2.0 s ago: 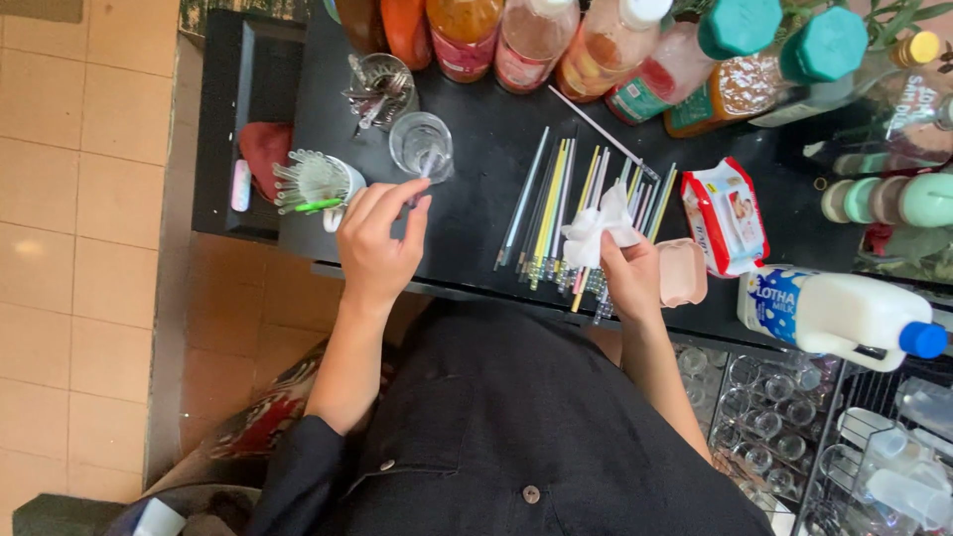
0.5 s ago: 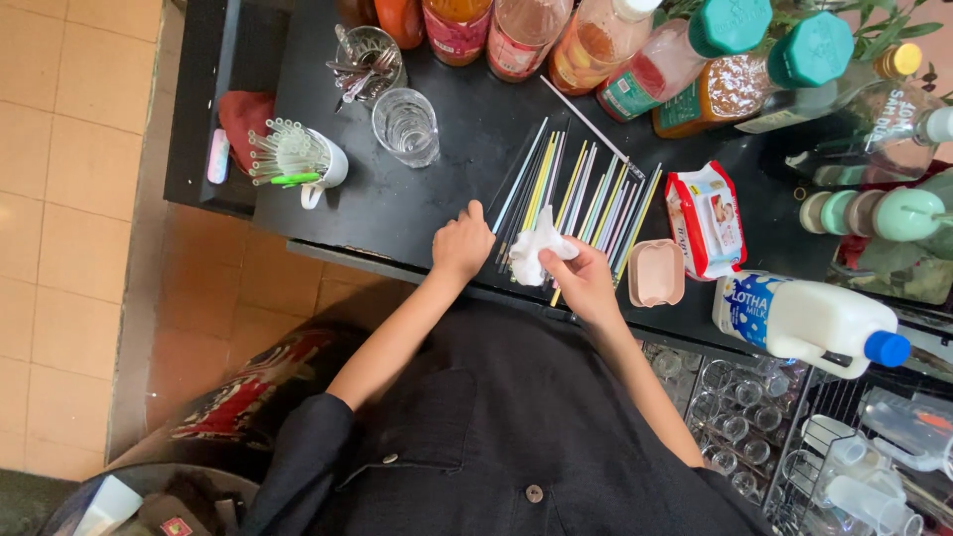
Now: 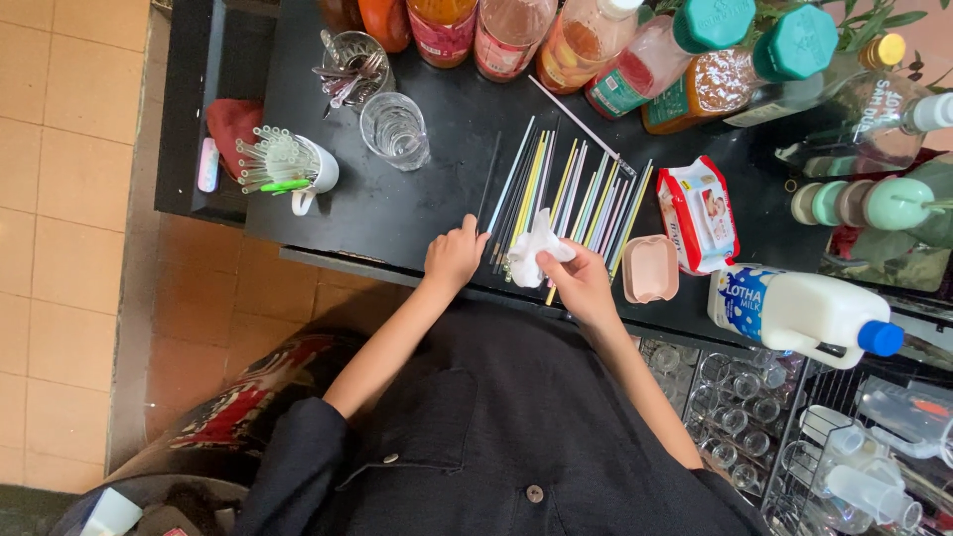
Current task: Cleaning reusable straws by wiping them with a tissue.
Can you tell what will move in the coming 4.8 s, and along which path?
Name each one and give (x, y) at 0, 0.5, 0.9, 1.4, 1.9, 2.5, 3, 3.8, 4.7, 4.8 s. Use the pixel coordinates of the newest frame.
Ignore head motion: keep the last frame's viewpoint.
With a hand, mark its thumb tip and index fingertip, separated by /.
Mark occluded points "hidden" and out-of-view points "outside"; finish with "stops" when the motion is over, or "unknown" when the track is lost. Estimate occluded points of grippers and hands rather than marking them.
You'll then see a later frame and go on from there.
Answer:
crumpled white tissue: (536, 250) (531, 251) (514, 256) (504, 262) (514, 264) (599, 260) (582, 239) (536, 226) (597, 252) (604, 256)
light blue and black straw pair: (503, 179) (500, 189) (406, 166) (316, 181) (379, 125) (413, 145) stops
black straw: (515, 194) (515, 194) (515, 194) (515, 194) (515, 194) (527, 199) (486, 190) (234, 220) (398, 114) (398, 114)
left hand: (486, 234)/(469, 234) (480, 243)/(466, 237) (389, 270)/(390, 275) (275, 234)/(266, 233) (381, 150)/(376, 148) (514, 241)/(502, 232) (466, 218)/(464, 207) (216, 238)/(204, 218) (524, 219)/(513, 219) (525, 234)/(513, 225)
right hand: (541, 255)/(536, 253) (536, 259)/(531, 256) (523, 260)/(518, 257) (512, 266)/(504, 258) (519, 273)/(513, 265) (607, 264)/(602, 260) (586, 242)/(583, 234) (540, 234)/(537, 226) (602, 262)/(599, 248) (608, 265)/(606, 250)

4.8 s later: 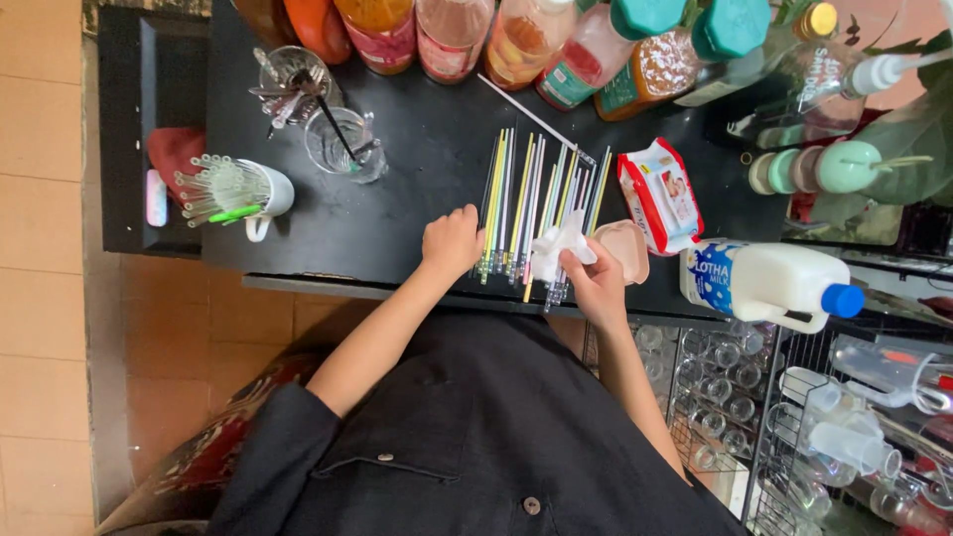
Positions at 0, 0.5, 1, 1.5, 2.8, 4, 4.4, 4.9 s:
crumpled white tissue: (560, 244) (544, 238) (498, 237) (481, 250) (571, 227) (533, 237) (581, 250) (598, 254)
pair of black straws: (485, 194) (459, 192) (177, 185) (307, 115) hidden hidden hidden hidden
pair of yellow straws: (494, 201) (494, 201) (494, 201) (494, 201) (481, 206) hidden (361, 116) (361, 116)
left hand: (482, 231)/(469, 223) (449, 226)/(434, 226) (123, 255)/(106, 242) (301, 155)/(297, 162) (487, 242)/(490, 242) (358, 194)/(360, 131) (514, 235)/(500, 229) (489, 230)/(484, 224)
right hand: (564, 252)/(562, 238) (551, 247)/(545, 234) (503, 244)/(497, 232) (488, 256)/(480, 246) (580, 233)/(573, 222) (548, 244)/(535, 226) (593, 251)/(583, 243) (609, 260)/(601, 248)

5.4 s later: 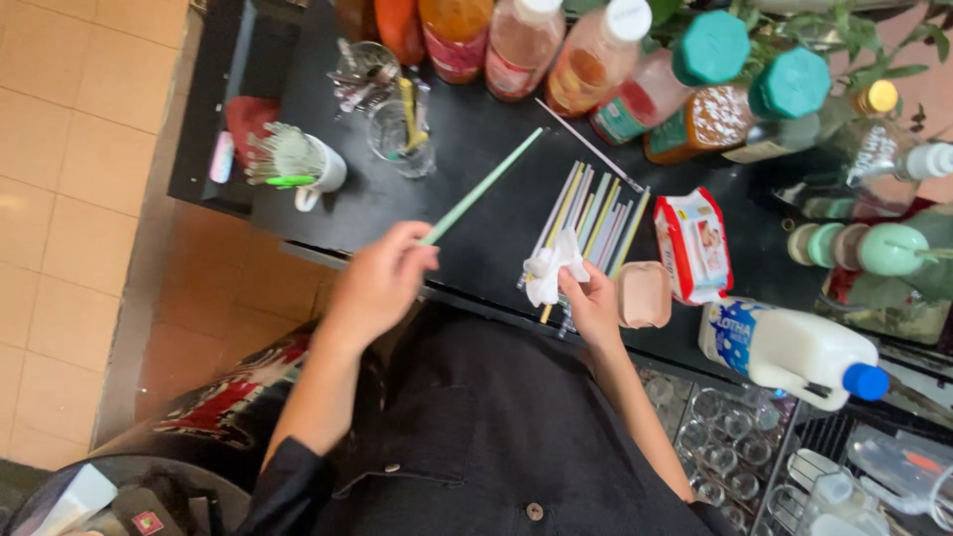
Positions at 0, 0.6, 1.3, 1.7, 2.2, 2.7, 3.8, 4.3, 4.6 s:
crumpled white tissue: (552, 268) (503, 262) (527, 263) (540, 269) (606, 293) (618, 282) (510, 239) (528, 248) (523, 242)
mint green and black straw pair: (476, 191) (352, 148) (312, 137) (422, 132) stops
lilac and black straw pair: (557, 210) (557, 210) (557, 210) (557, 210) (563, 214) (538, 195) (363, 175) (357, 210) hidden
left hand: (428, 249)/(431, 235) (308, 162)/(301, 162) (253, 152)/(251, 139) (371, 127)/(364, 101) (546, 256)/(536, 243) (513, 233)/(506, 231) (344, 243)/(351, 243) (350, 254)/(364, 204) (378, 157)/(406, 161)
right hand: (562, 272)/(555, 264) (510, 267)/(505, 256) (533, 267)/(526, 259) (548, 275)/(541, 264) (613, 303)/(609, 291) (623, 288)/(617, 278) (516, 245)/(510, 235) (536, 251)/(530, 243) (531, 244)/(525, 238)

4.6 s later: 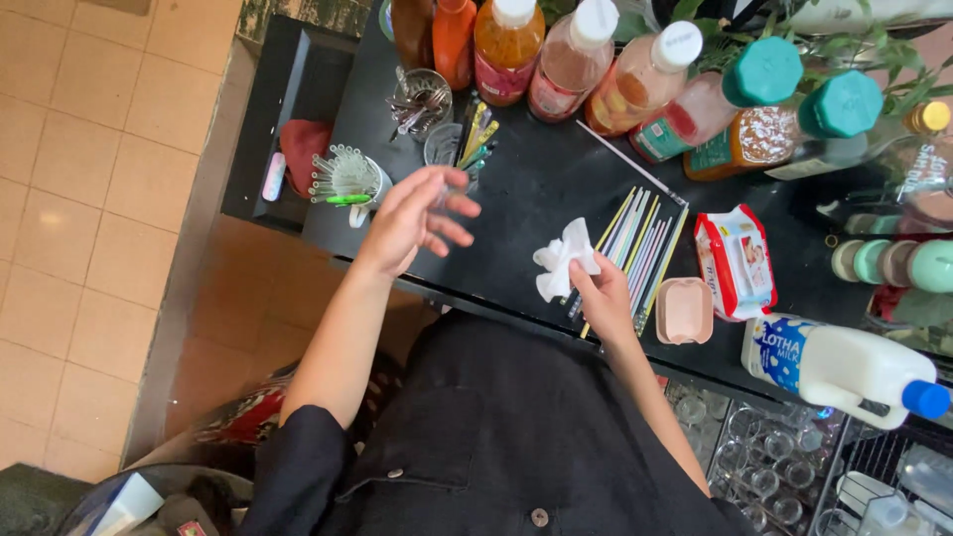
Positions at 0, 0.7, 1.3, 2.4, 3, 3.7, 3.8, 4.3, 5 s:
crumpled white tissue: (564, 259) (676, 306) (658, 286) (597, 262) (676, 308) (676, 300) (658, 289) (595, 262) (576, 259)
yellow and lilac straw pair: (616, 220) (616, 238) (583, 231) (435, 168) (439, 152) stops
pale blue and black straw pair: hidden (646, 243) (646, 243) (646, 243) (646, 243) (616, 248) (618, 265) (534, 272) (418, 182)
left hand: (441, 176)/(465, 181) (595, 288)/(577, 274) (564, 286)/(556, 283) (421, 188)/(413, 178) (608, 284)/(604, 276) (601, 283)/(596, 280) (602, 310)/(603, 306) (537, 328)/(543, 322) (381, 218)/(379, 198)
right hand: (573, 261)/(567, 256) (683, 316)/(676, 309) (666, 293)/(660, 285) (605, 269)/(598, 259) (681, 320)/(676, 309) (684, 307)/(677, 297) (666, 297)/(659, 290) (603, 268)/(596, 257) (582, 264)/(574, 255)

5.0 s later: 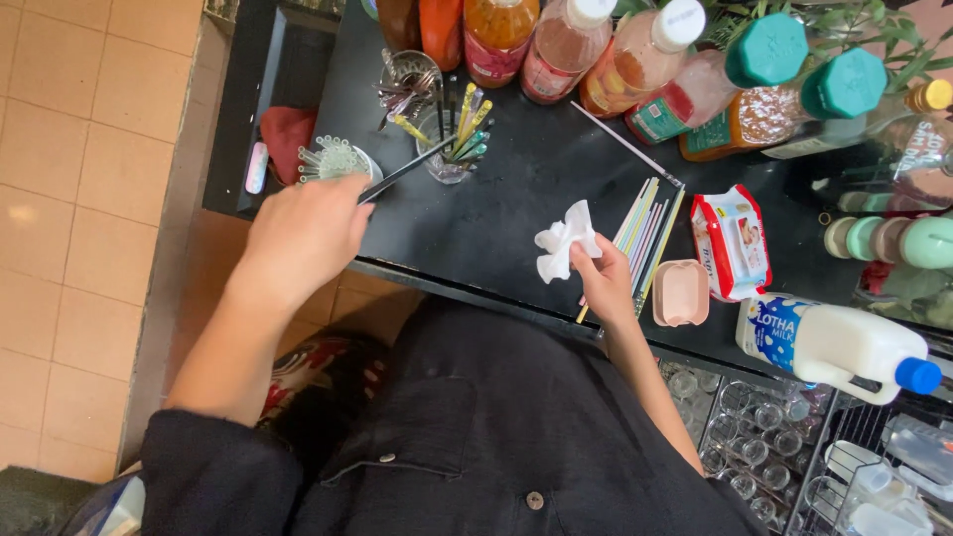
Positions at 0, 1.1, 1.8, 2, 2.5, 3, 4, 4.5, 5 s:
crumpled white tissue: (566, 241) (688, 317) (684, 308) (676, 299) (614, 266) (583, 266) (713, 321) (685, 289) (589, 260)
pale blue and black straw pair: (402, 171) (472, 141) (472, 141) (472, 141) hidden hidden hidden hidden hidden
pink and cream straw pair: (630, 223) (637, 249) (621, 227) (599, 242) (574, 238) (421, 194) (456, 124) stops
pale mint straw pair: hidden (660, 243) (660, 243) (660, 243) (660, 243) (660, 243) (663, 236) (629, 255) (514, 237)
left hand: (366, 210)/(363, 190) (629, 273)/(613, 259) (598, 262)/(594, 254) (595, 258)/(590, 250) (562, 315)/(565, 313) (391, 231)/(380, 224) (642, 270)/(633, 258) (613, 293)/(608, 282) (503, 242)/(520, 232)
right hand: (572, 246)/(564, 237) (695, 324)/(689, 312) (691, 315)/(685, 300) (685, 308)/(677, 294) (622, 272)/(615, 260) (589, 271)/(583, 262) (717, 328)/(711, 322) (693, 298)/(684, 286) (598, 268)/(591, 257)

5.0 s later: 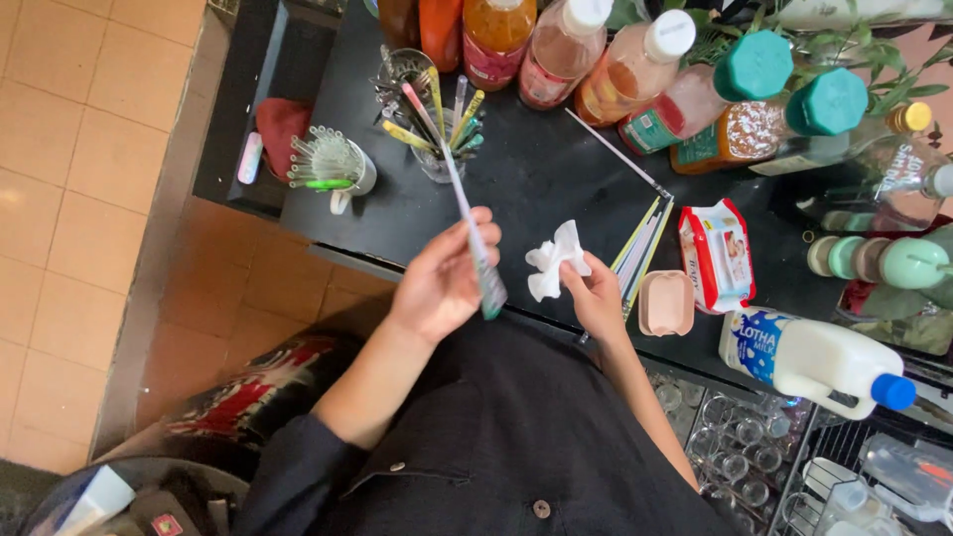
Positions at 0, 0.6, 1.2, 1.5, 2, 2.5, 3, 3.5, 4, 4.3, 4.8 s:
crumpled white tissue: (555, 261) (591, 295) (674, 335) (690, 314) (629, 265) (582, 259) (595, 280) (638, 302) (724, 344) (719, 336) (670, 281)
pale mint straw pair: (471, 226) (464, 137) hidden hidden hidden hidden hidden hidden hidden hidden hidden
yellow and light blue straw pair: (636, 235) (636, 235) (644, 246) (630, 233) (590, 302) (357, 211) (406, 176) (435, 144) stops
pair of lilac straws: hidden hidden (651, 277) (651, 277) (651, 277) (651, 277) (651, 277) (651, 277) (645, 291) (633, 262) (619, 301)
left hand: (460, 231)/(477, 222) (503, 209)/(539, 227) (632, 284)/(623, 269) (604, 270)/(595, 266) (599, 344)/(600, 349) (307, 274)/(314, 258) (349, 178)/(346, 181) (604, 303)/(592, 299) (635, 320)/(623, 304) (595, 288)/(591, 282) (612, 340)/(616, 339)
right hand: (563, 269)/(558, 258) (596, 304)/(594, 292) (683, 343)/(681, 332) (698, 326)/(691, 319) (638, 271)/(630, 261) (588, 267)/(582, 255) (604, 289)/(598, 278) (649, 313)/(643, 302) (735, 354)/(727, 340) (731, 344)/(725, 328) (680, 290)/(671, 276)

